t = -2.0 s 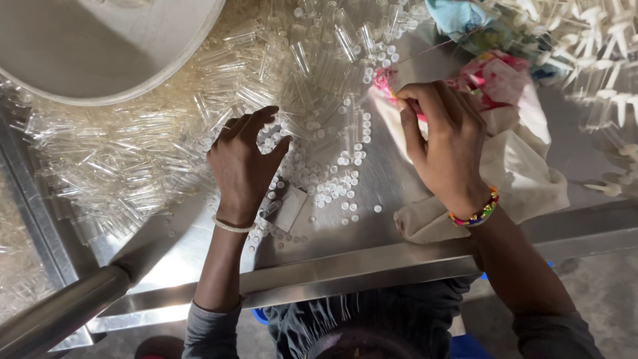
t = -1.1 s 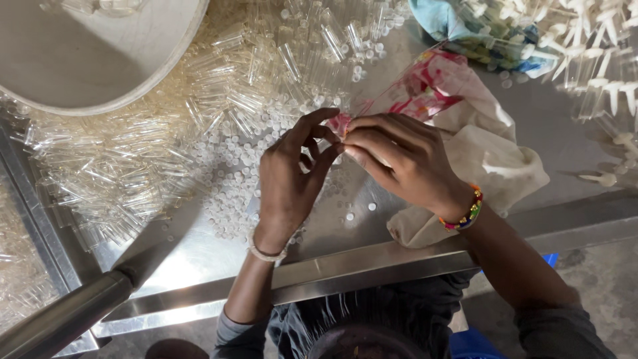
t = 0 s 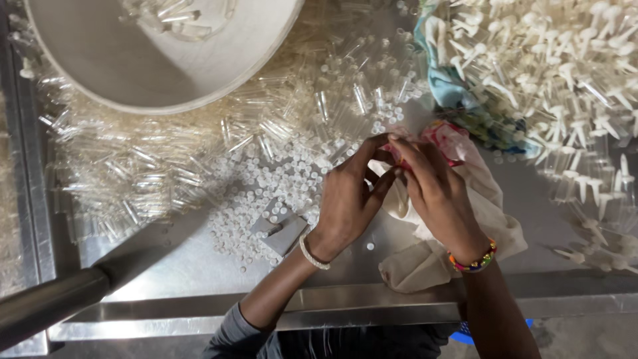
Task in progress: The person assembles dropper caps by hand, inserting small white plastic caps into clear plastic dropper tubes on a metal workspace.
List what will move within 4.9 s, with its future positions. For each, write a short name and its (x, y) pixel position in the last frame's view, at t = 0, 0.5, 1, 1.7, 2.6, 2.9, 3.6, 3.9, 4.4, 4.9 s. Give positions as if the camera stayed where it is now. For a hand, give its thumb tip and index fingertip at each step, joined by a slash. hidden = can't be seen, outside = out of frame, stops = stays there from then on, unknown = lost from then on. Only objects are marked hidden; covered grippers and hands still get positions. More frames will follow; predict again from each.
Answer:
white cloth with pink floral print: (454, 204) (465, 213) (461, 207) (456, 203) (453, 199) (459, 201) (467, 204) (458, 202) (466, 204) (457, 205)
clear plastic tube: (393, 155) (403, 150) (407, 176) (401, 158) (329, 161) (308, 173) hidden hidden hidden hidden
clear plastic tube: hidden hidden hidden hidden hidden hidden hidden (320, 136) (403, 164) (399, 169)
left hand: (394, 173)/(389, 136) (397, 174)/(400, 129) (412, 194)/(400, 154) (401, 183)/(394, 139) (324, 175)/(321, 151) (306, 175)/(310, 166) (294, 136)/(282, 111) (324, 158)/(318, 114) (390, 183)/(404, 147) (393, 188)/(402, 150)
right hand: (408, 171)/(396, 136) (405, 168)/(407, 152) (406, 163)/(409, 154) (406, 167)/(412, 161) (421, 158)/(426, 151) (415, 166)/(418, 155) (410, 169)/(411, 155) (412, 163)/(415, 155) (405, 177)/(419, 163) (414, 154)/(428, 157)

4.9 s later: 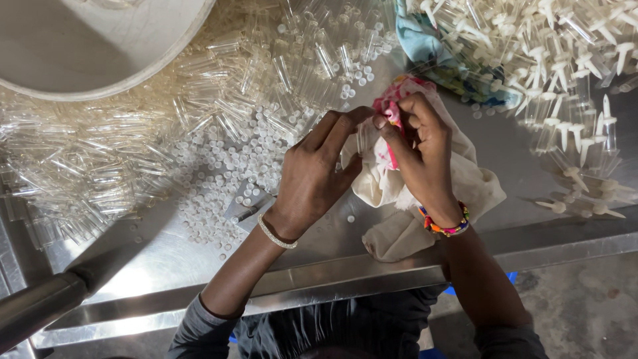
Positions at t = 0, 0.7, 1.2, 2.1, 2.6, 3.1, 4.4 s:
white cloth with pink floral print: (427, 170) (422, 171) (429, 168) (435, 173) (428, 172) (419, 168) (415, 164)
clear plastic tube: hidden hidden hidden (302, 66) (385, 128) (390, 119) hidden
left hand: (359, 159)/(361, 116) (365, 164)/(366, 119) (295, 97)/(298, 49) (297, 81)/(297, 43) (370, 148)/(384, 124) (375, 147)/(388, 110) (314, 127)/(344, 98)
right hand: (378, 119)/(393, 121) (382, 141)/(379, 128) (391, 124)/(402, 115) (404, 117)/(415, 108) (389, 136)/(400, 103) (388, 133)/(394, 110) (398, 122)/(402, 117)

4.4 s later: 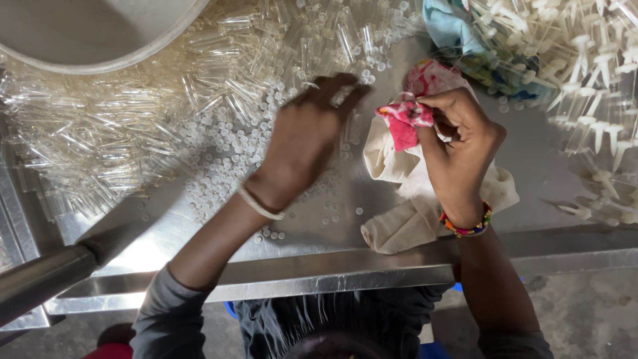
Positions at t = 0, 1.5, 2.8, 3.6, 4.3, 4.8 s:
white cloth with pink floral print: (434, 160) (439, 152) (434, 147) (439, 170) (463, 166) (463, 166)
left hand: (332, 114)/(365, 86) (206, 278)/(209, 256) (273, 108)/(266, 83) (208, 211)/(181, 180) (218, 217)/(183, 167) (244, 193)/(229, 165)
right hand: (420, 114)/(425, 109) (403, 123)/(403, 108) (385, 128)/(379, 113) (432, 107)/(428, 90) (289, 194)/(288, 150) (287, 168)/(279, 152)

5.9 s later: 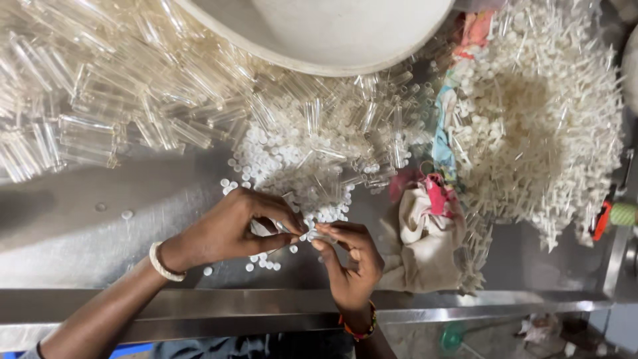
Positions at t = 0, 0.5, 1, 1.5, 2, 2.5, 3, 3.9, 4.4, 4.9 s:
handful of small white caps: hidden hidden hidden hidden hidden (343, 227) (345, 243) (344, 246) (328, 246) (311, 245)
left hand: (285, 241)/(300, 232) (289, 234)/(305, 205) (236, 165)/(267, 151) (249, 164)/(243, 159) (257, 179)/(260, 174) (294, 206)/(291, 207) (292, 216)/(296, 212) (308, 241)/(320, 234) (304, 249)/(318, 220) (273, 193)/(278, 186)
right hand: (316, 239)/(329, 226) (313, 242)/(324, 234) (287, 228)/(290, 220) (222, 246)/(215, 226) (251, 256)/(232, 232) (324, 225)/(347, 207) (320, 231)/(349, 230) (326, 234)/(342, 232) (306, 241)/(324, 240) (292, 237)/(309, 230)

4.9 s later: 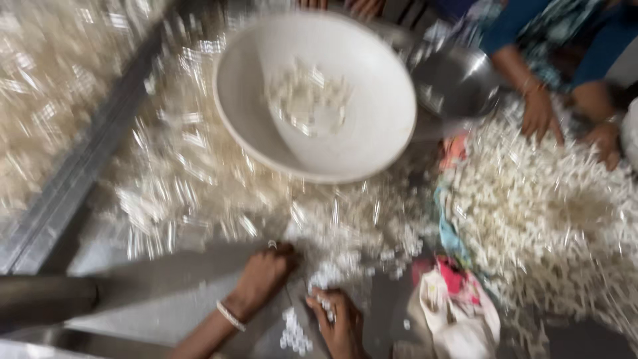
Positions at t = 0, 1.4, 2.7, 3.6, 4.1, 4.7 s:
handful of small white caps: (327, 307) (337, 288) hidden (301, 284) (334, 282) (327, 272)
left hand: (293, 263)/(297, 257) (306, 298)/(312, 289) (277, 251)/(280, 242) (285, 258)/(290, 244) (293, 277)/(300, 263) (292, 283)/(301, 270)
right hand: (311, 301)/(324, 293) (322, 281)/(328, 276) (303, 275)/(299, 265) (285, 271)/(297, 272) (318, 266)/(323, 275) (316, 267)/(320, 252)

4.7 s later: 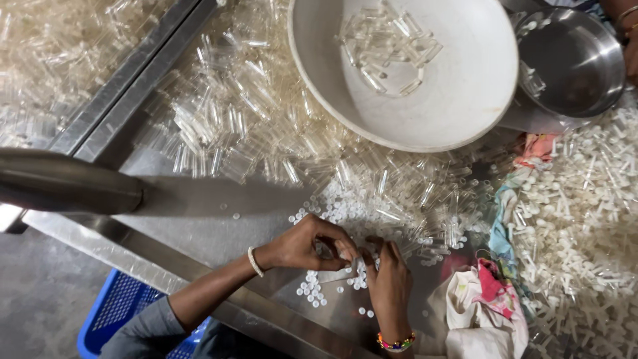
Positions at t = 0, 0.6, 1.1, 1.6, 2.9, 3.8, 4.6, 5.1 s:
handful of small white caps: (377, 263) (380, 263) (384, 275) hidden (372, 269) (380, 277) (348, 276) hidden
left hand: (341, 266)/(354, 255) (341, 264)/(352, 251) (337, 256)/(352, 235) (325, 240)/(339, 220) (331, 246)/(333, 237) (334, 265)/(346, 262) (321, 232)/(322, 231) (319, 231)/(329, 226)
right hand: (366, 254)/(375, 239) (364, 249)/(375, 236) (362, 264)/(368, 258) (333, 252)/(342, 253) (358, 257)/(367, 261) (363, 262)/(371, 268) (329, 267)/(341, 262) (333, 203)/(321, 185)

